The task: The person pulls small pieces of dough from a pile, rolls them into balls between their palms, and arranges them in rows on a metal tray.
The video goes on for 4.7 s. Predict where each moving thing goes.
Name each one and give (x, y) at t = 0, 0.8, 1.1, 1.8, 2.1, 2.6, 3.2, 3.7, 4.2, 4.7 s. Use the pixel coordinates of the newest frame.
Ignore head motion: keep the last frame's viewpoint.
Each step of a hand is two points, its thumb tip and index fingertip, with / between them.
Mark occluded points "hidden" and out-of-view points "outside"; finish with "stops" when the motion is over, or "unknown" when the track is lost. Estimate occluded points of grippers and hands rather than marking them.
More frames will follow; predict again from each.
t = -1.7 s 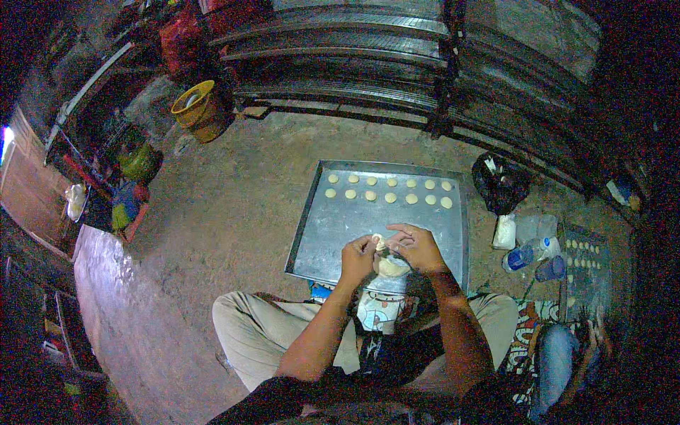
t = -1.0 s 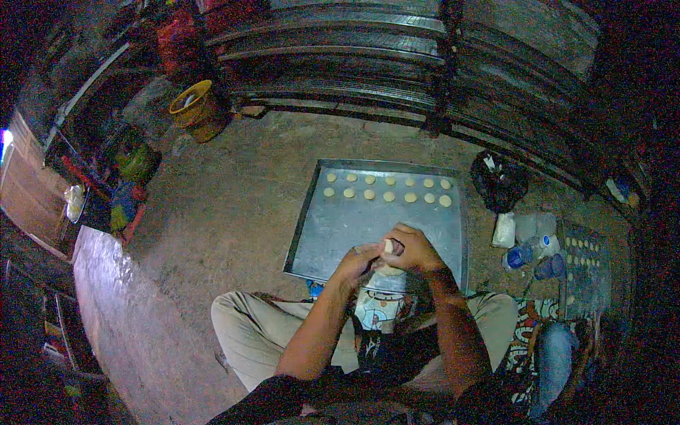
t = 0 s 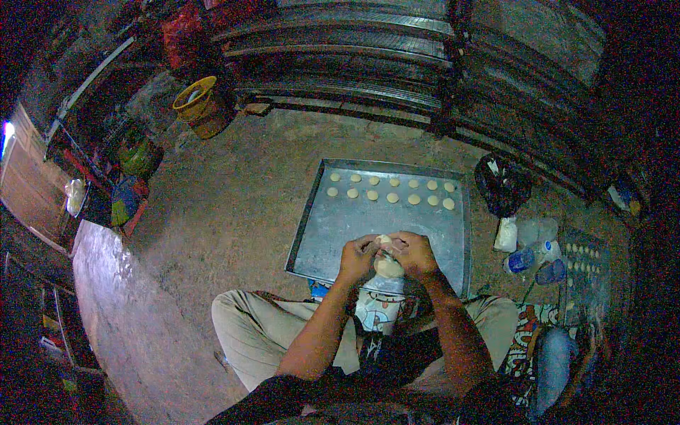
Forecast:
left hand: (380, 241)/(382, 241) (386, 240)/(387, 243) (379, 236)/(382, 238) (381, 238)/(384, 239) (378, 239)/(382, 243) (378, 238)/(387, 242) (377, 237)/(383, 246) (390, 247)/(390, 257) (382, 240)/(387, 242) (395, 247)/(395, 235)
right hand: (386, 247)/(388, 238) (389, 244)/(393, 240) (393, 236)/(393, 247) (391, 240)/(392, 240) (386, 247)/(389, 239) (381, 254)/(383, 237) (380, 258)/(382, 239) (388, 255)/(392, 244) (384, 249)/(391, 234) (397, 240)/(401, 245)

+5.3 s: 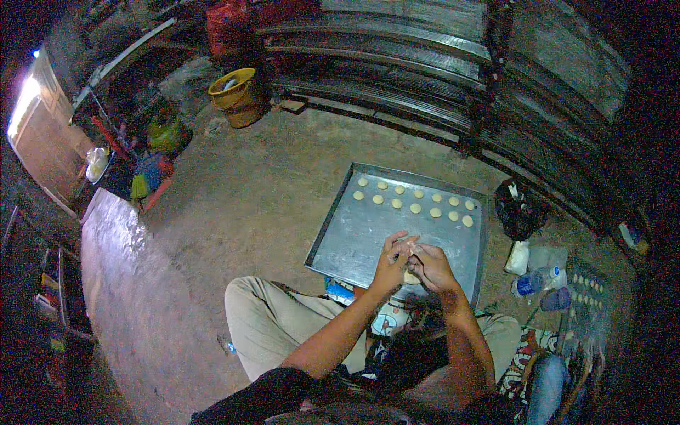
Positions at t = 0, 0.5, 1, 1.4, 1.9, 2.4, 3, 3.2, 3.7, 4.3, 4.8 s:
small piece of dough: (411, 245) (398, 248) (413, 246) (400, 247) (412, 252) (400, 248) (398, 246) (404, 250) (397, 244) (413, 250) (408, 249)
left hand: (406, 248)/(413, 243) (394, 242)/(402, 238) (405, 245)/(415, 235) (397, 240)/(407, 242) (411, 248)/(420, 241) (396, 241)/(404, 240) (394, 237)/(404, 237) (401, 240)/(412, 238) (396, 242)/(404, 243) (417, 253)/(421, 240) (407, 245)/(414, 237)

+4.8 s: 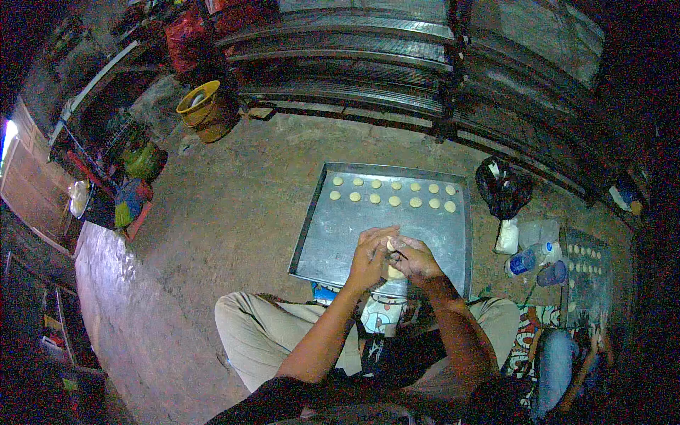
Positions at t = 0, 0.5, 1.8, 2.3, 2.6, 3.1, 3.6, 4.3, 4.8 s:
left hand: (388, 241)/(395, 232) (385, 241)/(388, 233) (393, 244)/(398, 237) (381, 242)/(391, 239) (392, 245)/(399, 237) (382, 239)/(390, 241) (392, 247)/(393, 240) (384, 241)/(387, 238) (400, 250)/(401, 235)

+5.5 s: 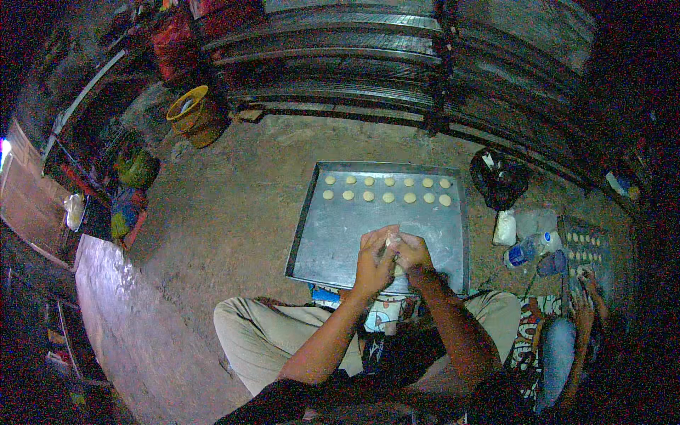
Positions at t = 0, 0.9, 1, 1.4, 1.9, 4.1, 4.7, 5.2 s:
small piece of dough: (390, 241) (376, 235) (381, 235) (399, 243) (387, 246) (379, 242) (384, 241) (390, 250)
left hand: (393, 242)/(395, 231) (375, 238)/(374, 235) (376, 236)/(374, 235) (390, 244)/(398, 247) (381, 242)/(389, 249) (370, 240)/(376, 241) (381, 240)/(379, 239) (380, 241)/(385, 239)
right hand: (391, 241)/(384, 241) (387, 241)/(386, 240) (387, 243)/(386, 241) (393, 252)/(397, 234) (386, 257)/(390, 243) (380, 253)/(380, 238) (384, 250)/(387, 233) (383, 259)/(388, 244)

